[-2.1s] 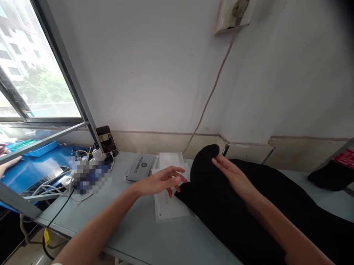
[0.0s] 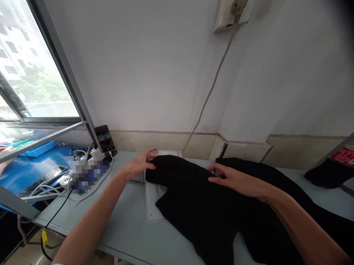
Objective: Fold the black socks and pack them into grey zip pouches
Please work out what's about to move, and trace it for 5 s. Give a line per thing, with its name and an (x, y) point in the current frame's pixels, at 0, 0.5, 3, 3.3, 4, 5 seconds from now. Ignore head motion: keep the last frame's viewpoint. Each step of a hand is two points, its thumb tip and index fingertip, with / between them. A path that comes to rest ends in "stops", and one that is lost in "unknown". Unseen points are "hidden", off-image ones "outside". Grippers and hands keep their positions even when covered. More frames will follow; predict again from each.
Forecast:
black fabric sock: (199, 206) (205, 207) hidden (274, 207) (263, 198) (263, 198)
stack of frosted zip pouches: (153, 197) (153, 197) (170, 192) (172, 191) (175, 185) (184, 174)
left hand: (157, 168)/(158, 149) (161, 159)/(162, 160) (167, 178)/(168, 180) (170, 179)/(169, 173) (164, 170)/(165, 164) (167, 172)/(162, 161)
right hand: (207, 177)/(207, 177) (213, 182)/(216, 185) unknown

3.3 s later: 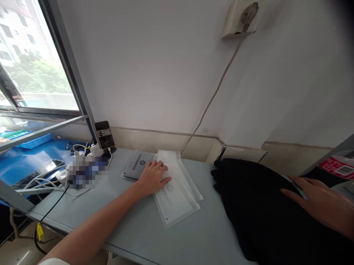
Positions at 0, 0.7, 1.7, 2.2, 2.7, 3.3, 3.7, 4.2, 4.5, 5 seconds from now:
black fabric sock: (268, 208) (261, 199) stops
stack of frosted zip pouches: (175, 189) (177, 184) (187, 173) (187, 174) (187, 163) (175, 175) (171, 163) stops
grey ROCKBROS zip pouch: (138, 165) (138, 165) (138, 165) (138, 165) (138, 165) (143, 170) (142, 165) (164, 159) (189, 194) (195, 217)
left hand: (170, 177)/(169, 172) (165, 169)/(166, 163) (167, 171)/(162, 160) (179, 173)/(167, 159) (172, 170)/(171, 163) (150, 159)/(147, 157) (138, 156)/(135, 156) (158, 149)/(155, 146) (176, 164)/(175, 165) (186, 181)/(176, 190)
right hand: (263, 181)/(257, 167) (182, 181)/(186, 167) (195, 168)/(196, 163) (188, 167)/(191, 159) (189, 169)/(192, 164) (189, 171)/(188, 168) (186, 174)/(184, 173) (192, 166)/(185, 169) (193, 164)/(189, 170) (185, 173)/(189, 187)

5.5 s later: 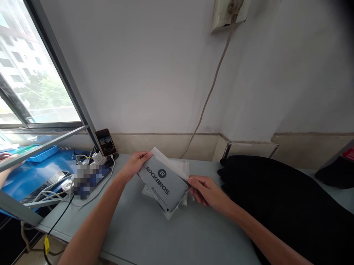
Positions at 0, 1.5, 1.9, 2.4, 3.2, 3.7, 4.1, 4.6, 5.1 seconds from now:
black fabric sock: hidden (205, 166) (195, 174) (181, 194) (187, 190) (203, 200) (202, 203) (187, 202) (183, 201)
stack of frosted zip pouches: (180, 169) (180, 169) (180, 169) (180, 169) (180, 169) (180, 169) (156, 172) (138, 177) (130, 178)
left hand: (154, 152)/(153, 161) (158, 165)/(158, 163) (167, 172)/(173, 168) (180, 174)/(175, 170) (167, 169)/(171, 170) (177, 183)/(185, 178) (180, 181)/(186, 177) (166, 177)/(161, 174) (176, 185)/(178, 183)
right hand: (186, 177)/(194, 193) (216, 162)/(216, 168) (206, 161)/(204, 157) (185, 178)/(184, 173) (197, 180)/(198, 172) (213, 181)/(218, 192) (203, 182)/(207, 191) (194, 186)/(191, 190) (198, 189)/(194, 194)

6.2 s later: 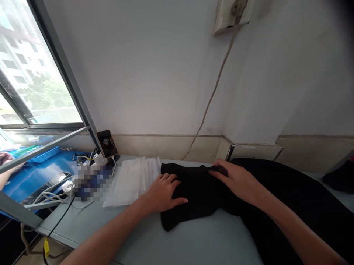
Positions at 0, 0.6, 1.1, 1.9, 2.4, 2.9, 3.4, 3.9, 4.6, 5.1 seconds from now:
black fabric sock: (196, 193) (201, 209) (201, 208) (197, 215) (193, 215) (196, 221) (200, 218) (202, 216) (204, 210) (206, 210)
left hand: (189, 202)/(183, 184) (200, 229)/(192, 210) (204, 227)/(198, 199) (184, 187)/(185, 181) (170, 174)/(175, 167) (163, 168)/(166, 167) (187, 197)/(190, 188) (191, 202)/(188, 182) (194, 210)/(192, 188) (206, 244)/(192, 216)
right hand: (210, 170)/(215, 174) (208, 167)/(212, 172) (202, 175)/(198, 165) (204, 188)/(196, 174) (197, 196)/(196, 184) (205, 206)/(208, 200) (206, 186)/(208, 186) (211, 167)/(215, 165) (203, 181)/(206, 173) (206, 176)/(210, 184)

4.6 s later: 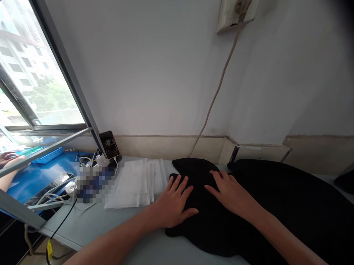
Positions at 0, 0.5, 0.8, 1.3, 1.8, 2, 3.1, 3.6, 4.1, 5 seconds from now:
black fabric sock: (209, 213) (211, 215) (213, 215) (210, 213) (203, 215) (205, 218) (323, 237) (304, 223) stops
stack of frosted zip pouches: (135, 183) (135, 183) (135, 183) (135, 183) (135, 183) (135, 183) (136, 184) (143, 184) (160, 185) (179, 188)
left hand: (199, 214)/(196, 190) (212, 249)/(197, 219) (211, 244)/(196, 217) (210, 244)/(195, 219) (185, 192)/(182, 191) (182, 189)/(180, 189) (177, 180)/(176, 178) (153, 170)/(147, 171) (156, 169)/(149, 167) (174, 172)/(170, 165)
right hand: (207, 183)/(210, 175) (210, 178)/(215, 186) (210, 170)/(212, 170) (216, 187)/(213, 175) (219, 196)/(212, 188) (220, 197)/(212, 182) (332, 202)/(328, 184) (213, 180)/(210, 178) (182, 178)/(181, 178) (192, 174)/(190, 167)

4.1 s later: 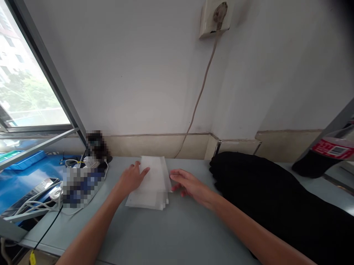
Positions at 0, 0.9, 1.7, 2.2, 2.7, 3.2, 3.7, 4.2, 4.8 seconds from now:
stack of frosted zip pouches: (151, 183) (168, 183) (173, 166) (172, 167) (173, 167) (172, 167) (169, 165) (170, 165) (177, 172)
left hand: (147, 168)/(140, 166) (163, 169)/(160, 162) (160, 171)/(159, 165) (161, 170)/(162, 168) (162, 176)/(162, 165) (161, 176)/(161, 165) (159, 168)/(158, 165) (161, 170)/(159, 168) (165, 173)/(165, 173)
right hand: (171, 174)/(170, 174) (180, 169)/(178, 163) (182, 171)/(180, 165) (178, 173)/(176, 164) (179, 174)/(176, 165) (177, 179)/(174, 174) (176, 183)/(174, 173) (179, 186)/(174, 173) (184, 181)/(179, 171)

